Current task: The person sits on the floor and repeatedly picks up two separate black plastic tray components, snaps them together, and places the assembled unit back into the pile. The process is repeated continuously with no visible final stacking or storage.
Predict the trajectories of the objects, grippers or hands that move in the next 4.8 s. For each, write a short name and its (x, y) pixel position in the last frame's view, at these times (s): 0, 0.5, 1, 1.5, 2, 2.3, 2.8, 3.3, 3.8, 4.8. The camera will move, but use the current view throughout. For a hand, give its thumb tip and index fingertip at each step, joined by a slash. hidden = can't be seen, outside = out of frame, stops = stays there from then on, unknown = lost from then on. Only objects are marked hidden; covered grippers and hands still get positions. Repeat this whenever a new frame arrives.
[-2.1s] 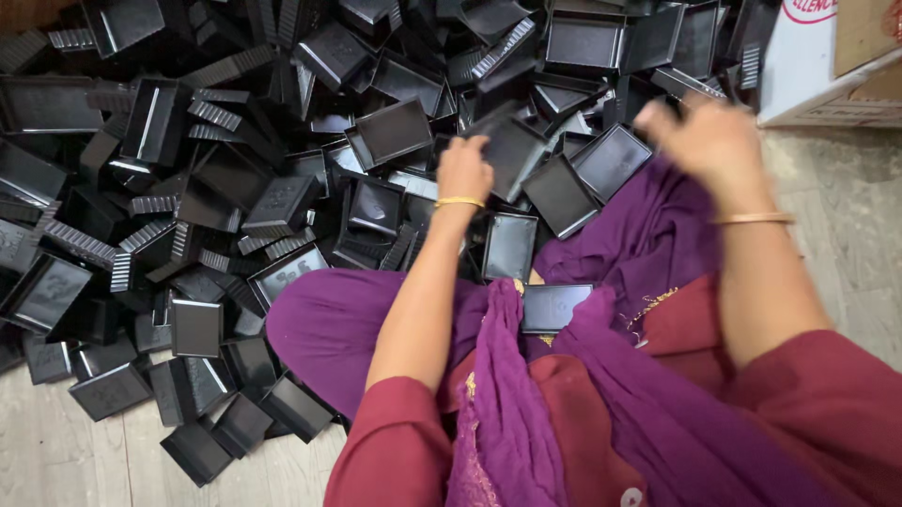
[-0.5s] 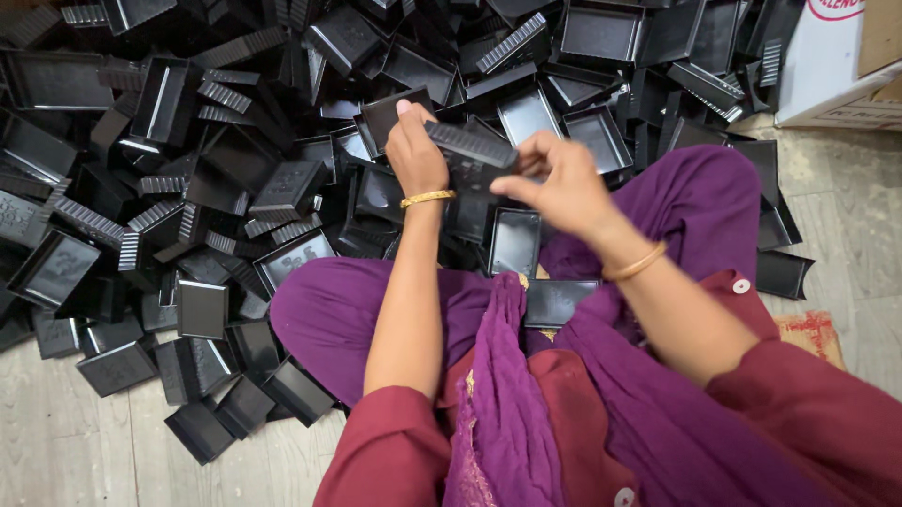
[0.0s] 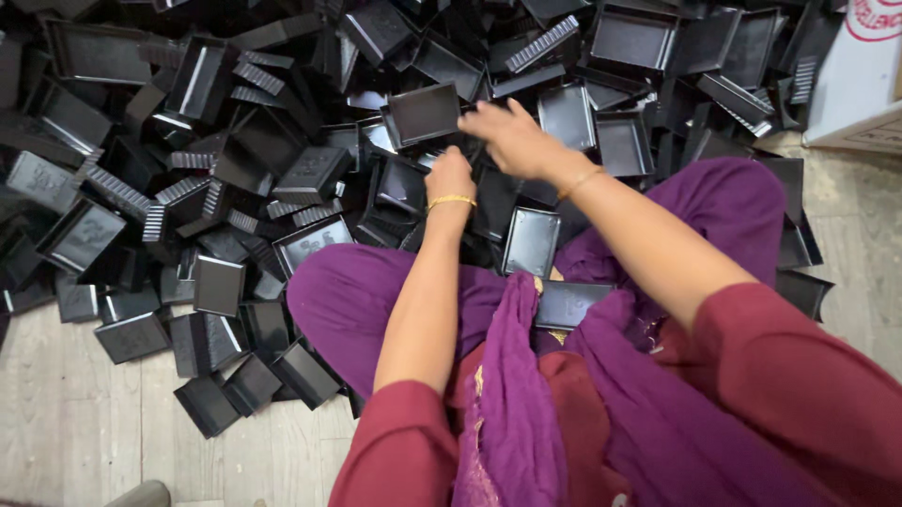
black plastic tray: (490, 197) (495, 201) (491, 160) (481, 151) (486, 157) (497, 179) hidden hidden hidden hidden
black ribbed plastic tray: (567, 115) (602, 105) (599, 134) (511, 138) (500, 152) (509, 169) hidden hidden hidden hidden
black plastic tray: (423, 114) (423, 114) (423, 114) (423, 114) (423, 114) (423, 114) (431, 112) (457, 136) (460, 147) (485, 166)
black ribbed plastic tray: hidden (523, 101) (523, 101) (523, 101) (523, 101) (523, 101) (523, 101) (523, 101) (517, 125) (499, 154)
left hand: (469, 166)/(459, 155) (479, 161)/(480, 147) (461, 139)/(460, 125) (451, 101)/(479, 96) (458, 111)/(495, 105) (465, 110)/(484, 127) (446, 86)/(446, 62) (430, 111)/(430, 89) (413, 94)/(451, 82) (463, 90)/(461, 119)
right hand: (494, 137)/(471, 120) (610, 150)/(599, 117) (581, 177)/(609, 118) (517, 183)/(535, 121) (508, 194)/(509, 141) (516, 180)/(501, 178) outside (532, 120)/(537, 63) (551, 151)/(548, 109) (513, 183)/(535, 170)

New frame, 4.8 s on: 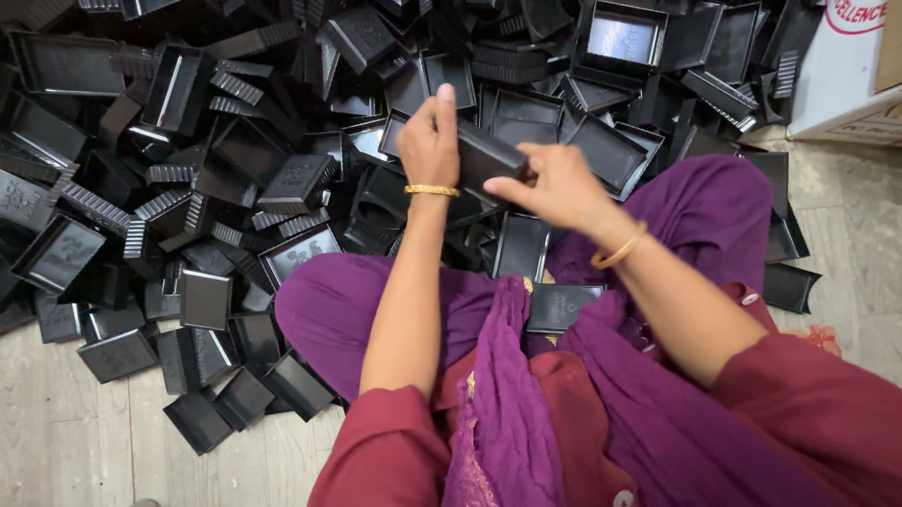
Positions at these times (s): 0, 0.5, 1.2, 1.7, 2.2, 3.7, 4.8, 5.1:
black plastic tray: hidden (454, 152) (429, 139) (483, 225) (478, 151) hidden hidden hidden
black plastic tray: (524, 120) (524, 120) (499, 149) (533, 190) hidden hidden hidden hidden
black ribbed plastic tray: hidden hidden hidden hidden hidden (594, 147) (480, 148) (476, 156)
left hand: (447, 92)/(447, 121) (468, 130)/(447, 128) (383, 98)/(418, 87) (488, 184)/(450, 165) (433, 106)/(462, 85) (455, 141)/(454, 137) (439, 94)/(474, 98) (417, 102)/(437, 124)
right hand: (502, 184)/(523, 170) (564, 151)/(566, 151) (538, 146)/(531, 151) (530, 143)/(530, 71) (529, 131)/(556, 98) (594, 134)/(596, 94) (497, 182)/(494, 160) (490, 203)/(508, 181)

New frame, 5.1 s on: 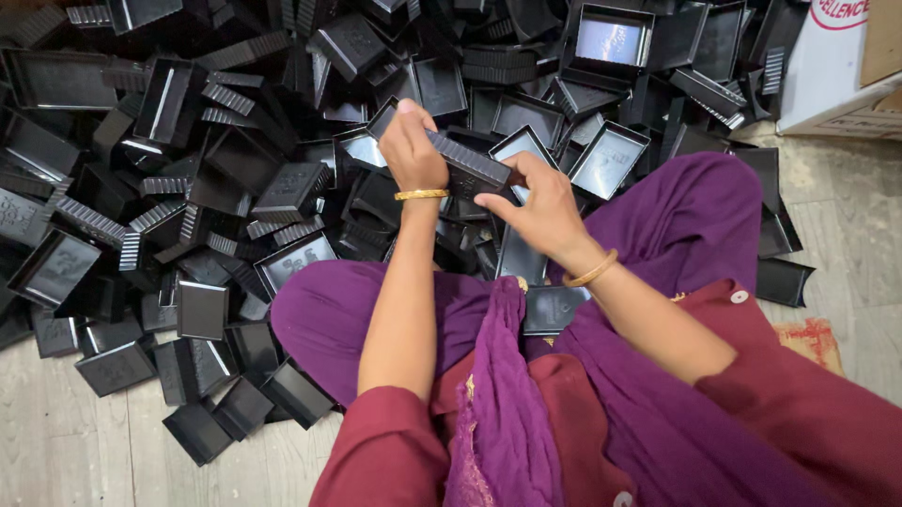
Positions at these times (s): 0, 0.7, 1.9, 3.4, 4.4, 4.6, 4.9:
black plastic tray: (609, 161) (591, 164) (505, 151) hidden hidden hidden hidden
black embossed plastic tray: hidden hidden hidden hidden (341, 84) (372, 96) (410, 93)
black ribbed plastic tray: hidden hidden hidden hidden hidden (537, 85) (533, 131)
left hand: (409, 108)/(430, 129) (439, 126)/(431, 112) (483, 142)/(482, 103) (439, 99)/(434, 108) (348, 104)/(297, 68) (329, 97)/(306, 67) (366, 101)/(355, 63)
right hand: (485, 206)/(501, 183) (580, 133)/(589, 112) (506, 172)/(509, 115) (609, 112)/(625, 107) (453, 165)/(457, 135) (550, 119)/(551, 77) (537, 163)/(544, 129)

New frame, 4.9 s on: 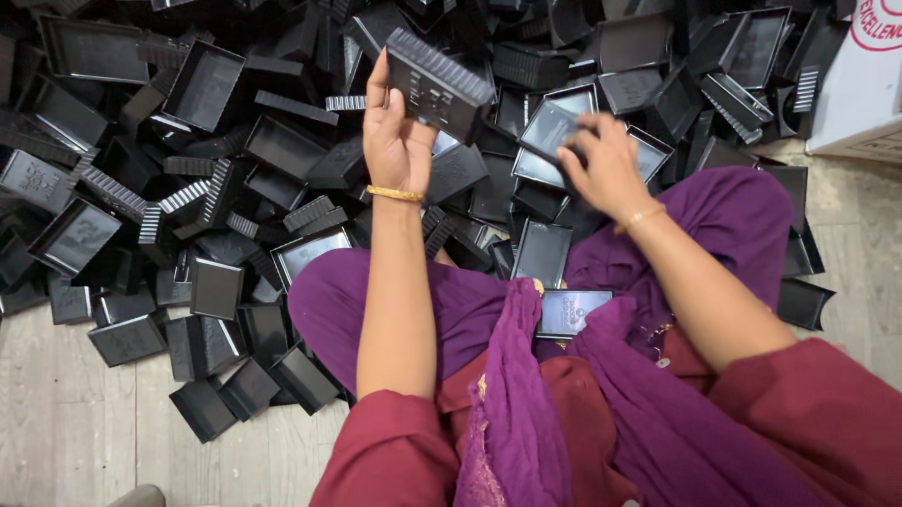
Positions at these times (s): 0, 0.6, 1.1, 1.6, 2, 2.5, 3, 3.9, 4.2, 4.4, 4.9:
black embossed plastic tray: (437, 87) (469, 147) (479, 153) (480, 166) (494, 171) hidden hidden hidden hidden hidden hidden
black ribbed plastic tray: (555, 134) (540, 147) (494, 136) (492, 161) (505, 155) hidden hidden hidden hidden hidden hidden
black plastic tray: hidden hidden hidden hidden hidden (464, 135) (480, 156) (493, 181) (780, 23) hidden hidden
black ribbed plastic tray: hidden hidden hidden hidden hidden (537, 161) (514, 139) (504, 159) (788, 12) hidden hidden
black plastic tray: hidden hidden hidden hidden hidden hidden hidden hidden (483, 191) (483, 191) (465, 198)
left hand: (393, 92)/(384, 53) (429, 99)/(454, 82) (444, 94)/(479, 87) (461, 97)/(493, 115) (460, 93)/(467, 111) (479, 148)/(452, 99) (445, 102)/(486, 106) (461, 105)/(460, 130) (480, 138)/(459, 123) (473, 184)/(453, 144) (457, 183)/(449, 153)
right hand: (557, 167)/(566, 133) (539, 173)/(571, 123) (500, 163)/(514, 113) (505, 167)/(495, 151) (523, 176)/(538, 162) unknown

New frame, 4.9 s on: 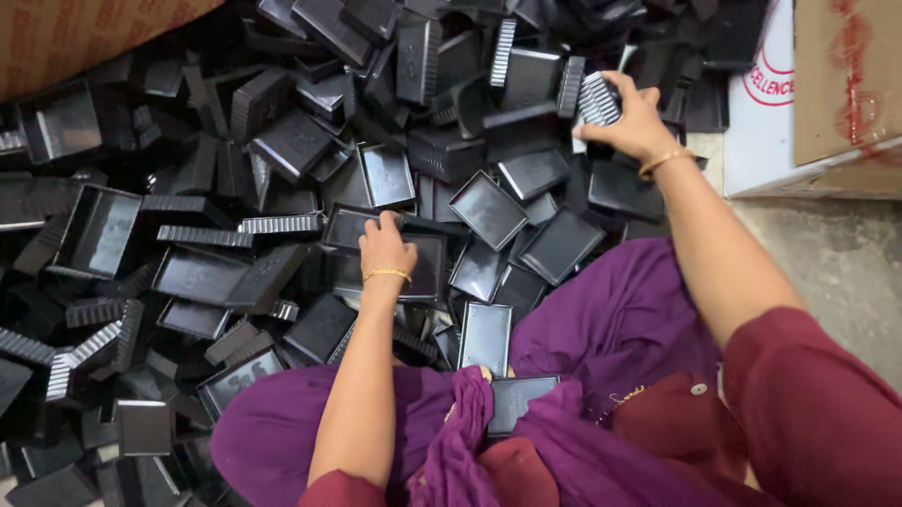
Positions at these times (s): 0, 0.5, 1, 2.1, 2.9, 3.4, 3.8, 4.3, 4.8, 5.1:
black plastic tray: (416, 265) (402, 286) (370, 269) (421, 228) hidden hidden hidden hidden hidden hidden
black ribbed plastic tray: (598, 101) (503, 216) hidden hidden hidden hidden hidden hidden hidden hidden
black plastic tray: hidden hidden hidden hidden (415, 191) (427, 188) (433, 176) (394, 202) (384, 222) (395, 224)
left hand: (408, 246)/(396, 218) (392, 240)/(393, 218) (355, 234)/(338, 205) (377, 181)/(422, 166) (387, 174)/(369, 162) (414, 193)/(386, 166) (440, 186)/(402, 145) (369, 164)/(360, 143) (329, 179)/(364, 162) (354, 177)/(385, 169)
right hand: (577, 134)/(600, 70) (527, 229)/(503, 183) (480, 178)/(488, 101) (441, 259)/(451, 196) (715, 75)/(696, 78) (466, 198)/(462, 155) (498, 182)/(503, 157) (429, 237)/(415, 198) (416, 182)/(427, 133) (420, 161)/(429, 137)

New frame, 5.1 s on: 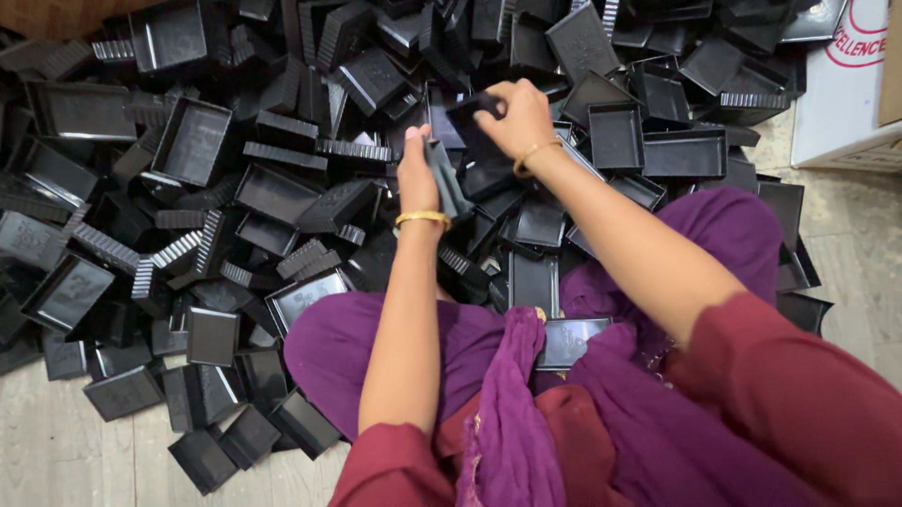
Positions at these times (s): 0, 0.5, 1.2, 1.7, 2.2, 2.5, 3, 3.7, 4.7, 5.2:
black plastic tray: (445, 179) (444, 168) (655, 46) hidden hidden hidden hidden hidden hidden hidden
black ribbed plastic tray: (476, 124) (450, 154) (662, 40) hidden hidden hidden hidden hidden hidden hidden
black plastic tray: hidden hidden hidden (440, 159) (456, 170) (463, 178) (717, 59) hidden hidden hidden
black ribbed plastic tray: hidden hidden hidden (566, 154) (482, 153) (473, 173) (724, 54) hidden hidden hidden
black plastic tray: hidden hidden (496, 163) (496, 163) (496, 163) (496, 163) (507, 158) (471, 166) (737, 66) hidden
black ribbed plastic tray: hidden hidden hidden hidden hidden hidden hidden (569, 90) (737, 57) hidden
black plastic tray: hidden hidden hidden hidden hidden hidden hidden hidden (504, 186) (465, 178)
left hand: (412, 127)/(439, 124) (405, 130)/(424, 106) (449, 148)/(434, 125) (456, 169)/(451, 139) (425, 132)/(455, 114) (440, 132)/(469, 126) (523, 161)/(510, 155) (423, 129)/(460, 119) (489, 167)/(507, 143) (456, 156)/(451, 142)
right hand: (475, 117)/(486, 95) (458, 192)/(460, 141) (669, 64)/(670, 67) (556, 189)/(577, 127) (486, 201)/(492, 140) (488, 208)/(478, 163) (753, 58)/(726, 47) (566, 144)/(584, 136) (746, 69)/(749, 68) (600, 118)/(609, 97)

